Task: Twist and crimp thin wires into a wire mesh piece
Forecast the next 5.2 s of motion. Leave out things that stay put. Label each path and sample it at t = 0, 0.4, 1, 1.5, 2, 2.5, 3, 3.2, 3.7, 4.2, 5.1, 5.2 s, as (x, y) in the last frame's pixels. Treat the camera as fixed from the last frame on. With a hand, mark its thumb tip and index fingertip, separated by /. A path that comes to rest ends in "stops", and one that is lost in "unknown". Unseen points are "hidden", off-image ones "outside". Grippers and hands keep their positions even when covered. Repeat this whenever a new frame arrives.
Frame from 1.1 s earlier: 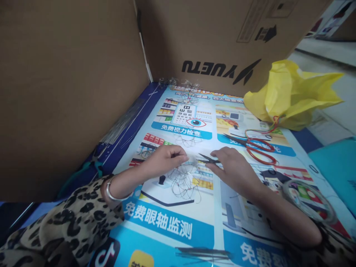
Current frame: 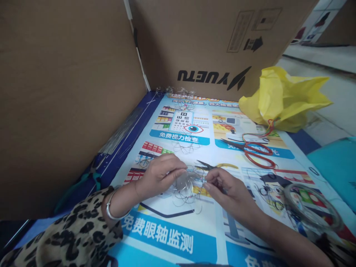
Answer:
wire mesh piece: (188, 182) (191, 182) (190, 181) (196, 180) (196, 181) (193, 181) (192, 181) (190, 189) (190, 195) (191, 196) (188, 198) (188, 198)
left hand: (185, 171)/(187, 170) (185, 175)/(191, 172) (187, 169)/(189, 170) (193, 173)/(200, 171) (190, 172)/(194, 176) (188, 171)/(190, 176) (188, 172)/(190, 178) (189, 172)/(192, 178) (191, 174)/(193, 180) (189, 176)/(191, 181) stops
right hand: (206, 184)/(208, 184) (205, 182)/(205, 175) (208, 179)/(205, 164) (210, 177)/(201, 170) (210, 177)/(205, 169) (209, 178)/(205, 172) (210, 180)/(200, 178) (206, 185)/(194, 185) (203, 186)/(198, 188) (197, 186)/(193, 188) (198, 189)/(189, 191) (198, 190)/(188, 191)

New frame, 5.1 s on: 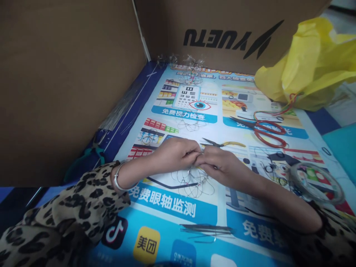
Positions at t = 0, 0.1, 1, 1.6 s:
wire mesh piece: (192, 172) (192, 172) (197, 154) (204, 162)
left hand: (195, 154)/(197, 157) (196, 154)/(197, 158) (189, 144)/(192, 146) (196, 154)/(198, 156)
right hand: (204, 165)/(194, 166) (203, 165)/(192, 167) (220, 154)/(220, 147) (211, 160)/(211, 137)

